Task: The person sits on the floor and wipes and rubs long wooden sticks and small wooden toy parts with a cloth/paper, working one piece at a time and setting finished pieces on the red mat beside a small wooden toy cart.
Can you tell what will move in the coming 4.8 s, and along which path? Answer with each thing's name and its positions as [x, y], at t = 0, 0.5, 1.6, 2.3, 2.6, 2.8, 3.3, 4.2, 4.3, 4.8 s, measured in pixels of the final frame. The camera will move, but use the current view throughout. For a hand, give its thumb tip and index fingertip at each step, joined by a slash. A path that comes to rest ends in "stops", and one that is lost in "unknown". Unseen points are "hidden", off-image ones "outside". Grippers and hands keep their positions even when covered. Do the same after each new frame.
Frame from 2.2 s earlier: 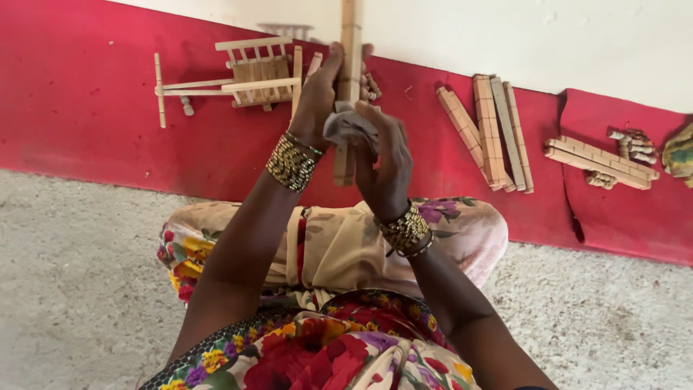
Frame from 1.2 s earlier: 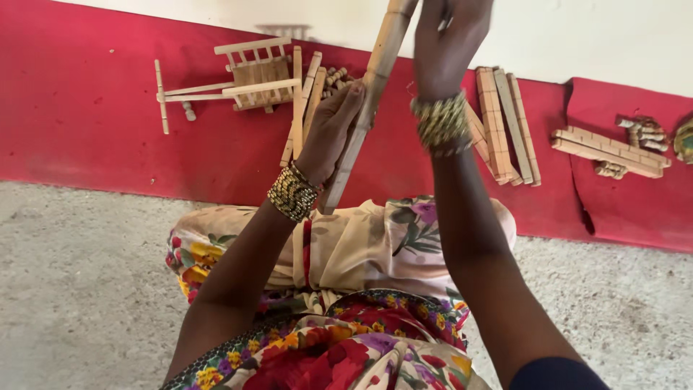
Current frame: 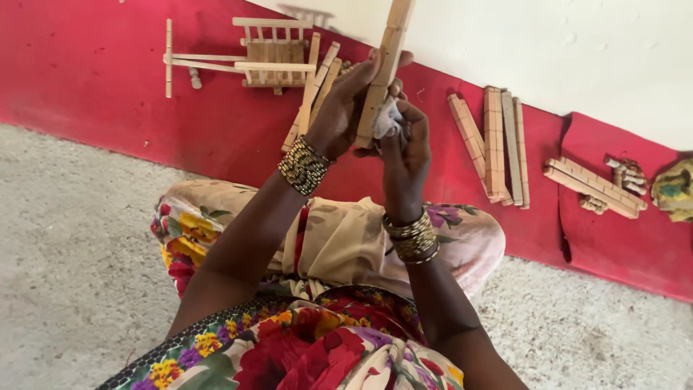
long pale notched wooden stick: [387, 60] [403, 64] [406, 81] [428, 77] [417, 47] [421, 53] [437, 63] [408, 52] [417, 50] [403, 47]
small grey-white cloth: [387, 119] [392, 81] [443, 22] outside [452, 25] [420, 53] [495, 26] [408, 75] [435, 54] [367, 102]
left hand: [367, 56]/[406, 56] [384, 73]/[406, 82] [383, 96]/[402, 110] [389, 142]/[384, 102] [380, 121]/[378, 95] [374, 112]/[373, 79] [383, 113]/[379, 86] [367, 96]/[375, 120] [367, 95]/[375, 122] [356, 81]/[369, 123]
right hand: [390, 127]/[395, 103] [403, 85]/[404, 66] [449, 34]/[442, 14] outside [384, 86]/[377, 75] [419, 59]/[407, 44] [495, 26]/[502, 9] [415, 78]/[400, 71] [441, 55]/[423, 52] [367, 103]/[369, 92]

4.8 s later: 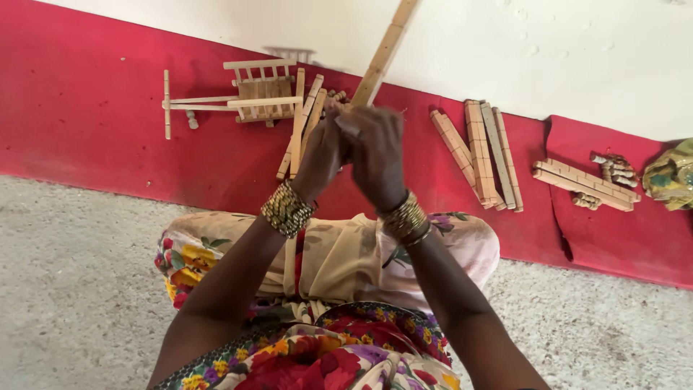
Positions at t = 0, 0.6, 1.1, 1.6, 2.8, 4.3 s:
long pale notched wooden stick: [376, 74] [395, 61] [396, 86] [400, 85] [386, 87] [404, 81]
small grey-white cloth: [348, 125] [398, 75] [437, 35] [388, 84] hidden hidden
left hand: [337, 107]/[353, 144] [359, 143]/[347, 126] [358, 145]/[339, 126] [346, 141]/[336, 123] [322, 117]/[342, 154] [347, 136]/[336, 118]
right hand: [348, 126]/[348, 116] [361, 123]/[358, 113] [433, 30]/[435, 39] [392, 86]/[387, 79] [337, 146]/[335, 135] [339, 122]/[336, 115]

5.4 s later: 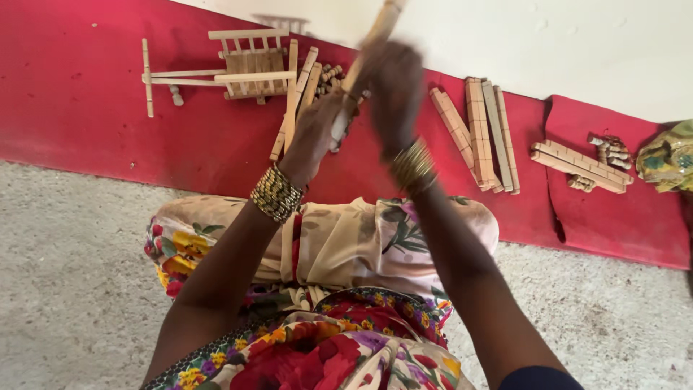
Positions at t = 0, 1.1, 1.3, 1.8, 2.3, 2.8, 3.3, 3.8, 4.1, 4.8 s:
long pale notched wooden stick: [363, 67] [395, 66] [408, 54] [395, 78] [403, 55] [376, 54] [364, 80] [340, 94] [328, 80] [346, 68]
small grey-white cloth: hidden [450, 11] [432, 29] [467, 13] [374, 85] [383, 83] [361, 74] [349, 86] [395, 76] [374, 72]
left hand: [336, 90]/[350, 115] [360, 121]/[342, 111] [360, 120]/[340, 108] [347, 129]/[331, 114] [356, 125]/[341, 114] [340, 67]/[363, 37] [325, 33]/[353, 36] [247, 73]/[286, 74] [209, 69]/[249, 66] [194, 50]/[267, 45]
right hand: [368, 59]/[368, 60] [450, 23]/[455, 5] [437, 26]/[429, 12] [469, 20]/[462, 15] [381, 92]/[386, 78] [369, 88]/[371, 76] [359, 82]/[364, 56] [351, 90]/[345, 92] [394, 80]/[395, 67] [378, 74]/[379, 55]

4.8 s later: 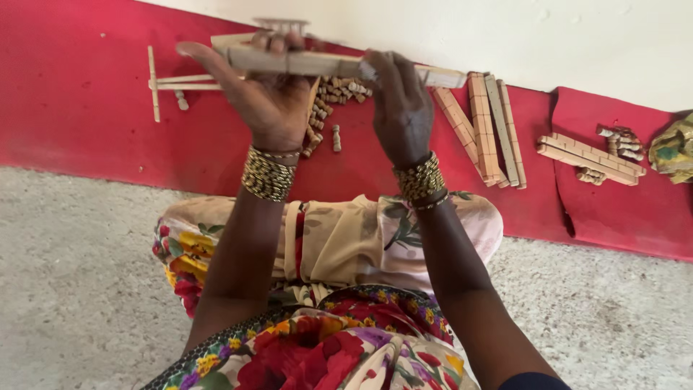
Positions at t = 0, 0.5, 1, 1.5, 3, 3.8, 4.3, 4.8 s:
long pale notched wooden stick: [341, 67] [395, 69] [390, 69] [391, 45] [391, 50] [389, 43] [393, 28] [414, 60]
small grey-white cloth: [370, 70] [411, 73] [383, 75] [336, 105] [399, 37] [430, 1] [337, 90] [477, 11]
left hand: [195, 55]/[264, 48] [321, 107]/[349, 96] [348, 153]/[356, 106] [345, 135]/[356, 96] [344, 118]/[340, 85] [351, 110]/[342, 85] [352, 104]/[343, 81] [358, 130]/[360, 101]
right hand: [374, 72]/[374, 53] [415, 68]/[409, 58] [393, 80]/[382, 76] [349, 114]/[341, 103] [422, 31]/[407, 22] [445, 6]/outside [353, 108]/[344, 94] [462, 5]/outside

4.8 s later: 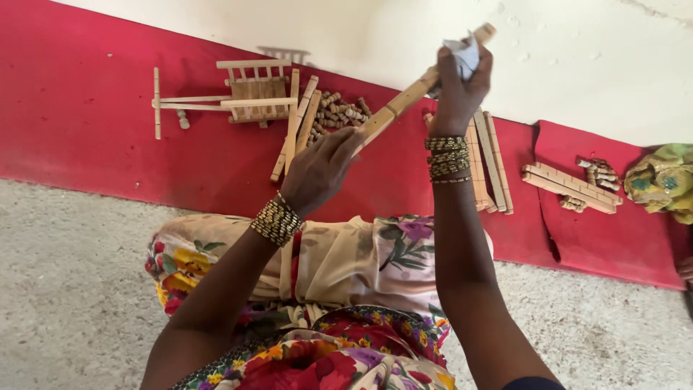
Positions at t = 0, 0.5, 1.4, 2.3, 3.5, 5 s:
long pale notched wooden stick: [409, 97] [385, 82] [320, 110] [300, 128] stops
long reddish notched wooden stick: [449, 155] [449, 155] [449, 155] [459, 153] [389, 122] [310, 92]
small grey-white cloth: [463, 56] [345, 113] [320, 138] [437, 151] [379, 143] [336, 122]
left hand: [356, 157]/[358, 131] [335, 124]/[350, 151] [315, 157]/[309, 154] [336, 166]/[323, 148] [364, 101]/[366, 105] [311, 80]/[338, 92]
right hand: [450, 51]/[463, 43] [356, 118]/[357, 111] [312, 133]/[316, 124] [428, 142]/[432, 150] [377, 146]/[375, 136] [338, 134]/[337, 122]

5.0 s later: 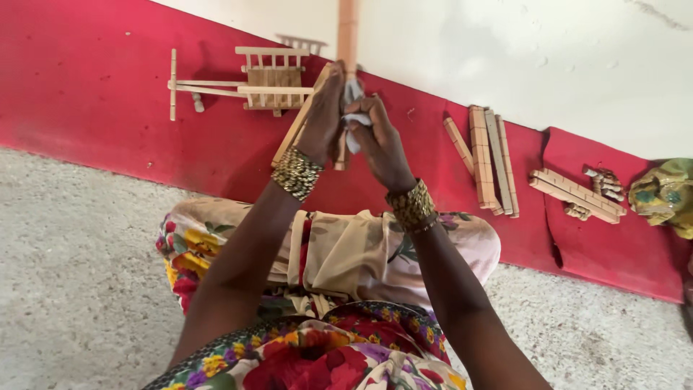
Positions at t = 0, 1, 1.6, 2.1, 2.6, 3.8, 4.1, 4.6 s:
long reddish notched wooden stick: [346, 74] [383, 106] [401, 106] [413, 102] [376, 80] [410, 60] [434, 92] [423, 101]
small grey-white cloth: [355, 112] [421, 32] [459, 26] [478, 21] [374, 62] [403, 54] [495, 43] [514, 50]
left hand: [335, 69]/[359, 82] [359, 122]/[383, 130] [373, 138]/[378, 126] [372, 129]/[387, 139] [365, 86]/[367, 93] [381, 99]/[384, 86] [373, 126]/[383, 99] [356, 92]/[388, 101]
right hand: [357, 124]/[356, 112] [427, 30]/[426, 16] [454, 15]/[459, 9] [479, 12]/outside [386, 86]/[391, 44] [404, 75]/[393, 70] [496, 43]/[499, 30] [510, 58]/[518, 45]

